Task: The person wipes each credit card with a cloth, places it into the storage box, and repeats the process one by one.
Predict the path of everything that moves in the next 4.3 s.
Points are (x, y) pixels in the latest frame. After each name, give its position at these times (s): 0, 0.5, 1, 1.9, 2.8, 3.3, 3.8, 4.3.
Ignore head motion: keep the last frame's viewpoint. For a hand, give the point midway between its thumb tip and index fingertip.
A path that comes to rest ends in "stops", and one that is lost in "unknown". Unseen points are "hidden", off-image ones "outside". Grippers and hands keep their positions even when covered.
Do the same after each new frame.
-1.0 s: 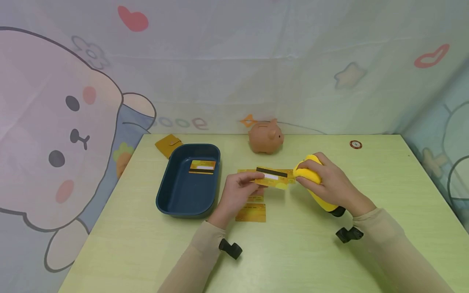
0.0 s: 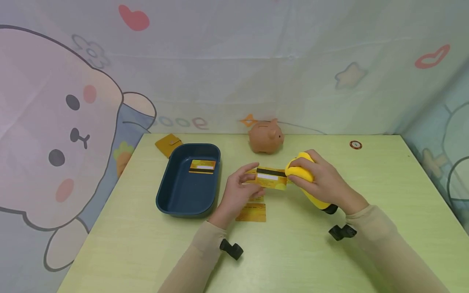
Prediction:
yellow handheld tool with black end: (309, 182) (299, 182) (289, 183) (290, 183) (301, 184) (307, 186) (312, 186) (311, 185)
gold credit card: (270, 178) (271, 179) (267, 181) (268, 180) (268, 178) (264, 178) (243, 170) (210, 160)
left hand: (257, 173) (259, 175) (266, 176) (263, 175) (256, 174) (250, 173) (232, 168) (201, 160)
right hand: (285, 173) (275, 175) (265, 179) (268, 182) (276, 183) (282, 182) (288, 179) (287, 179)

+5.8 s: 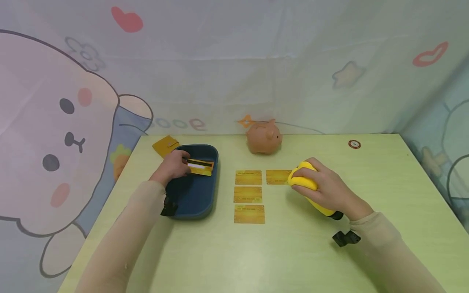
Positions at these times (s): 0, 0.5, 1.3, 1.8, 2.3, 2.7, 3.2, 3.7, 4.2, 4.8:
yellow handheld tool with black end: (312, 190) (314, 190) (316, 189) (319, 188) stops
left hand: (191, 162) (194, 161) (206, 151) (250, 187) (268, 194) (270, 187) (267, 177) stops

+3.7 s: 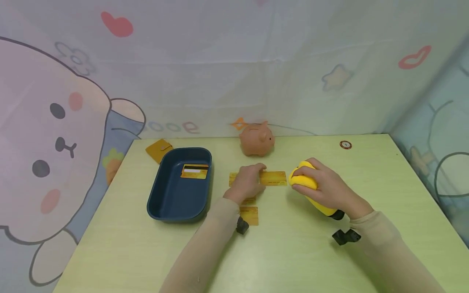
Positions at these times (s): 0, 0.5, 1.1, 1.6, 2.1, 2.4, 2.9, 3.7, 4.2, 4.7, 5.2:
yellow handheld tool with black end: (314, 190) (313, 189) (312, 189) (311, 189) (312, 189) (312, 189) (312, 189) (306, 187) (288, 183) (284, 185) (281, 187)
gold credit card: (273, 178) (273, 179) (274, 181) (275, 180) (274, 181) (272, 179) (271, 174) (269, 180) (264, 185) (260, 185) (256, 183)
right hand: (288, 182) (287, 183) (286, 181) (286, 180) (286, 182) (285, 182) (285, 182) (280, 181) (265, 180) (261, 186) (258, 185)

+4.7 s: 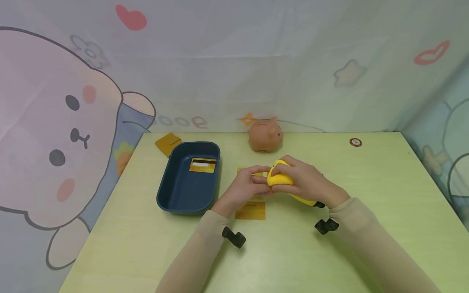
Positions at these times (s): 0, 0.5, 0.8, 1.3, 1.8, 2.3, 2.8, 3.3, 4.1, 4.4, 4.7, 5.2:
yellow handheld tool with black end: (292, 181) (289, 183) (289, 182) (296, 182) (303, 184) (308, 183) (311, 179) (307, 176) (291, 175) (285, 176) (282, 177) (281, 178)
gold credit card: (268, 181) (264, 178) (264, 178) (266, 179) (267, 179) (267, 180) (268, 175) (269, 170) (268, 176) (262, 176) stops
left hand: (269, 175) (267, 174) (266, 173) (260, 173) (256, 172) (253, 177) (253, 176) (260, 177) (262, 172) stops
right hand: (269, 182) (266, 181) (268, 180) (273, 182) (280, 182) (283, 180) (287, 174) (283, 173) (268, 175) (263, 178) (260, 179) (259, 180)

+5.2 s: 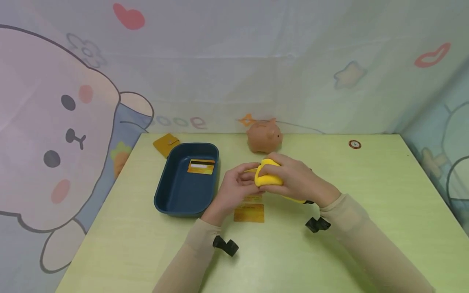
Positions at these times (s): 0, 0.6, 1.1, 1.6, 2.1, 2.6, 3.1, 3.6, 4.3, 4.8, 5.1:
yellow handheld tool with black end: (280, 180) (284, 179) (292, 180) (297, 180) (305, 181) (313, 182) (316, 183) (313, 184) (307, 182) (304, 182) (303, 182)
gold credit card: (260, 178) (259, 179) (263, 175) (261, 175) (250, 169) (215, 169) (192, 173) (193, 181) (195, 182) stops
left hand: (259, 173) (254, 170) (253, 169) (248, 169) (235, 165) (205, 162) (185, 165) (188, 172) (193, 179) stops
right hand: (258, 182) (263, 181) (270, 182) (274, 182) (281, 181) (288, 181) (291, 181) (288, 181) (283, 181) (280, 179) (279, 180)

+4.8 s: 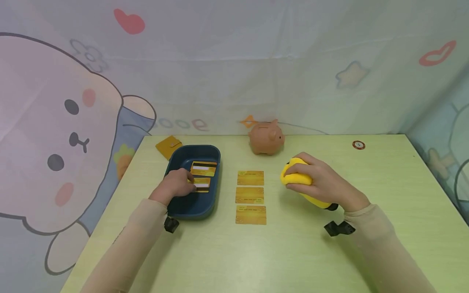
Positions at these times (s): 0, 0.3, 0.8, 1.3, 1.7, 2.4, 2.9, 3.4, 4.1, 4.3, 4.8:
left hand: (196, 182) (198, 183) (197, 182) (197, 179) (207, 164) (248, 203) (246, 212) (244, 212) (247, 209) stops

